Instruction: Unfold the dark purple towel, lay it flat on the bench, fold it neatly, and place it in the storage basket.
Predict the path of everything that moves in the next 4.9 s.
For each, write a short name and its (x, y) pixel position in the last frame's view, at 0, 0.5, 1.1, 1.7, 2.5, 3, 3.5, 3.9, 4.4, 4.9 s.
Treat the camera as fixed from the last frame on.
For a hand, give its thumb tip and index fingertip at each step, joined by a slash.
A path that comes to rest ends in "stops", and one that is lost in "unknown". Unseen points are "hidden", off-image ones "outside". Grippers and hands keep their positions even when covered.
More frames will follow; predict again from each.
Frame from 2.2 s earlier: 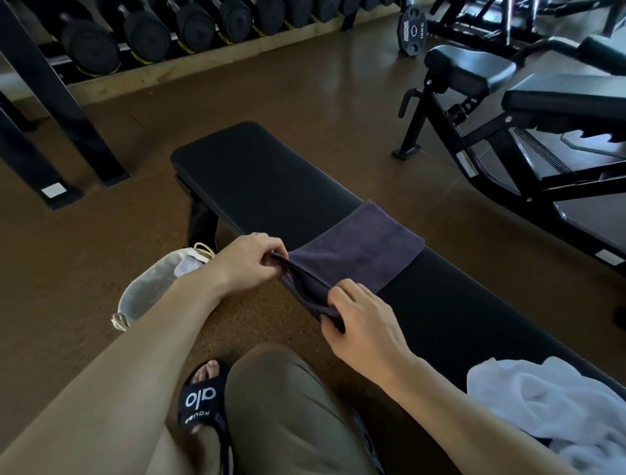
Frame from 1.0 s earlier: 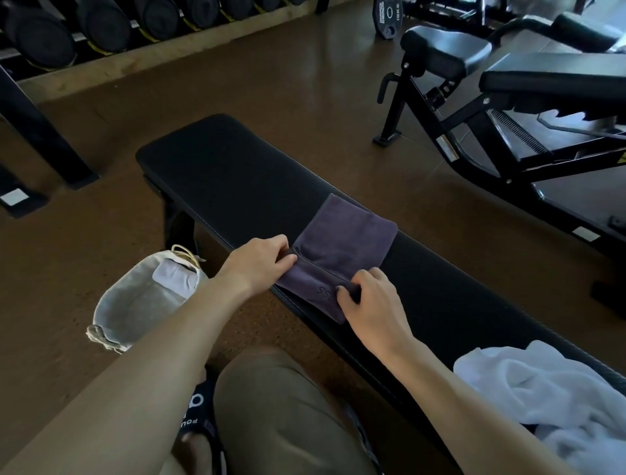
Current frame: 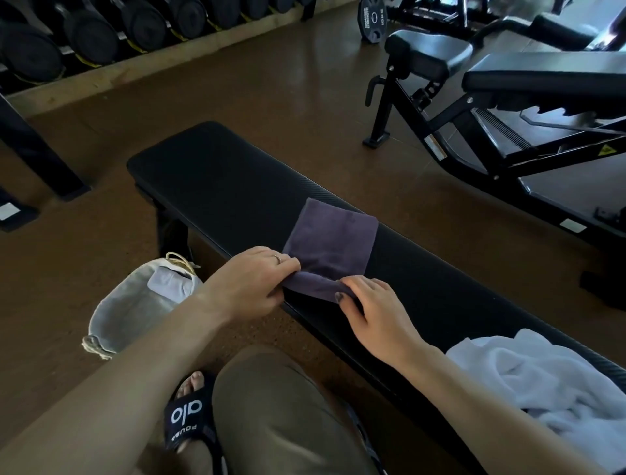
dark purple towel: (331, 251) (320, 250) (322, 248) (323, 244) (323, 236) (319, 233) (313, 254) (263, 290) (103, 301) (142, 297)
left hand: (283, 290)/(298, 277) (293, 255)/(292, 254) (296, 249)/(289, 235) (306, 267)/(315, 250) (293, 228)/(293, 224) (292, 218)/(287, 222) (279, 238)/(267, 243) (239, 268)/(239, 272) (84, 273)/(87, 274) (129, 281)/(118, 276)
right hand: (338, 294)/(334, 279) (355, 253)/(355, 256) (354, 241)/(363, 244) (339, 283)/(331, 259) (372, 211)/(379, 205) (345, 214)/(351, 205) (341, 250)/(352, 253) (293, 286)/(298, 286) (159, 294)/(157, 284) (160, 293)/(165, 292)

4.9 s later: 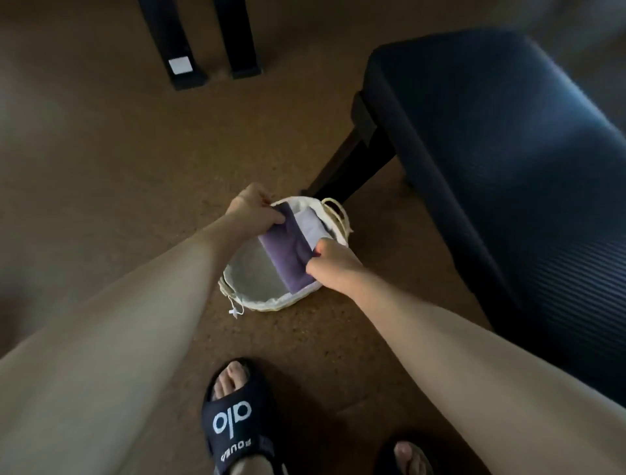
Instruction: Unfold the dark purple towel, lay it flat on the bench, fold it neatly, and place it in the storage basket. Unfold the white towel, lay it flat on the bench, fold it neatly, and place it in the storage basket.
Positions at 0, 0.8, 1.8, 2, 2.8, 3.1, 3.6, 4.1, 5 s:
dark purple towel: (290, 250) (287, 260) (317, 304) stops
left hand: (281, 218)/(272, 205) (282, 233)/(272, 223) outside outside unknown
right hand: (313, 257)/(314, 255) (297, 263)/(305, 250) outside outside outside unknown

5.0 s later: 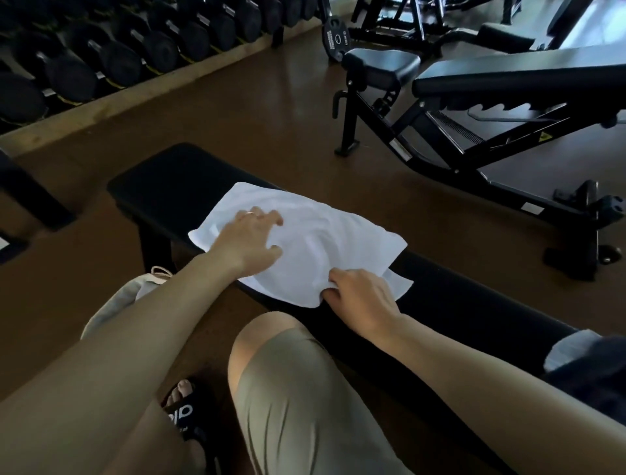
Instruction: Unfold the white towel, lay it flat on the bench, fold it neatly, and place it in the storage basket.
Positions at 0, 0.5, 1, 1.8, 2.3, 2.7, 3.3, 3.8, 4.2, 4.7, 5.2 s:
white towel: (303, 243) (302, 243) (303, 251) (285, 244) (283, 244) (286, 250) (306, 256) (317, 273) (324, 283) (322, 285) (319, 278)
left hand: (279, 244)/(281, 223) (292, 293)/(298, 262) (259, 272)/(261, 246) (331, 292)/(327, 294) (313, 294)/(321, 294) (319, 299)/(335, 304) (325, 290)/(340, 291) (230, 263)/(176, 259) (205, 239)/(179, 249) (178, 218)/(167, 212) (181, 212)/(160, 203)
right hand: (325, 286)/(333, 291) (358, 318)/(369, 283) (351, 365)/(365, 356) (382, 251)/(378, 230) (355, 246)/(365, 247) (361, 235)/(371, 213) (410, 238)/(414, 241) (356, 230)/(348, 207) (271, 207)/(266, 197) (254, 174)/(261, 173) (247, 169)/(245, 159)

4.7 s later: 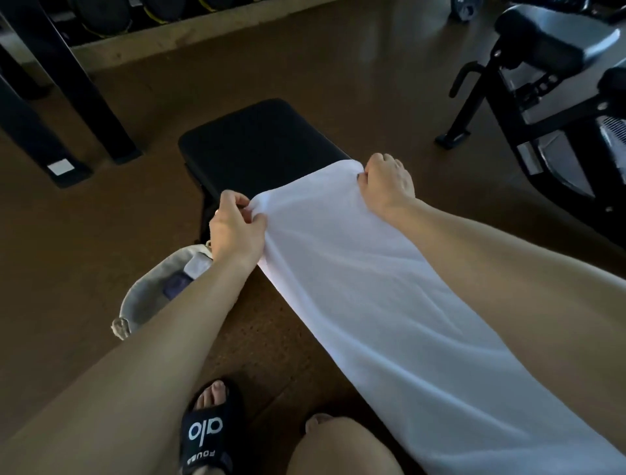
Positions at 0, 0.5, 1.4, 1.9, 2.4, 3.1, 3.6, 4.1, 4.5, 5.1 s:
white towel: (396, 318) (395, 309) (411, 321) (433, 343) (440, 350) (421, 328) (403, 323) (394, 310) (409, 312) (409, 314)
left hand: (257, 212)/(246, 202) (263, 205)/(239, 185) outside/(528, 474) outside outside/(530, 443) (367, 318)/(352, 272) (326, 270)/(322, 232) (300, 236)/(290, 203) (285, 244)/(274, 203) (332, 282)/(321, 229)
right hand: (364, 169)/(373, 168) (359, 162)/(358, 145) (595, 354)/(600, 351) outside/(620, 355) (562, 353)/(562, 318) (541, 357)/(555, 320) (415, 287)/(419, 251) (345, 236)/(349, 208) (341, 284)/(340, 242) (346, 361)/(339, 307)

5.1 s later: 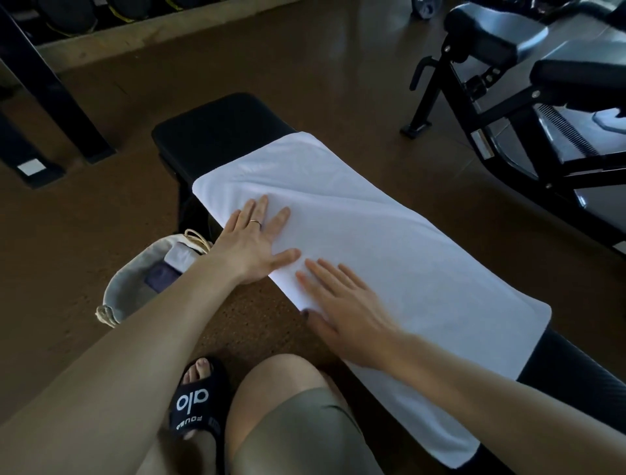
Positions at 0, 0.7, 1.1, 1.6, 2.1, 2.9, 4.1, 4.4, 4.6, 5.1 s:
white towel: (362, 269) (343, 269) (341, 261) (346, 263) (343, 264) (344, 265) (359, 263) (363, 264) (369, 269) (370, 274)
left hand: (297, 249)/(286, 205) (291, 222)/(275, 184) (293, 221)/(276, 182) (246, 195)/(219, 170) (268, 203)/(242, 169) (273, 205)/(240, 168) (365, 290)/(349, 238) (422, 391)/(425, 299) (432, 413)/(439, 313) (434, 439)/(444, 420)
right hand: (308, 308)/(303, 268) (306, 147)/(305, 140) (309, 129)/(307, 123) (285, 147)/(283, 129) (282, 142)/(282, 125) (295, 171)/(285, 152) (480, 285)/(494, 264) (495, 308)/(507, 283) (499, 307)/(519, 281) (483, 315)/(497, 288)

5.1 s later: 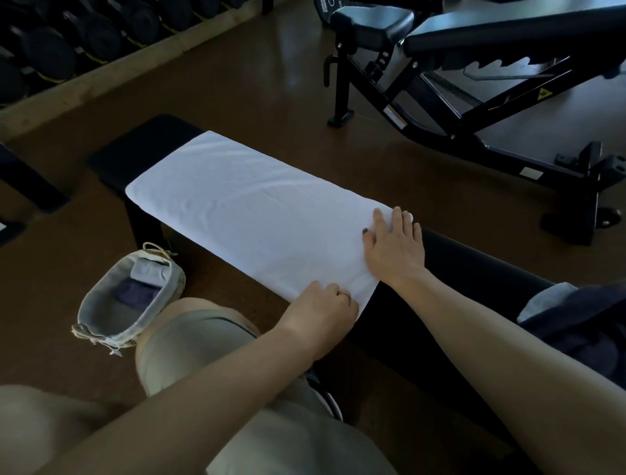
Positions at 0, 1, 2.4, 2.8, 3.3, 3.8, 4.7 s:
white towel: (269, 215) (266, 220) (274, 216) (269, 216) (264, 214) (267, 220) (242, 207)
left hand: (336, 320)/(343, 306) (323, 328)/(322, 340) (287, 243)/(279, 205) (260, 235)/(249, 203) (262, 238)/(249, 204) (275, 233)/(262, 213) (325, 283)/(312, 293)
right hand: (368, 228)/(380, 208) (358, 218)/(375, 201) (318, 246)/(329, 219) (281, 225)/(294, 200) (305, 214)/(316, 193) (382, 203)/(405, 209) (356, 152)/(357, 147)

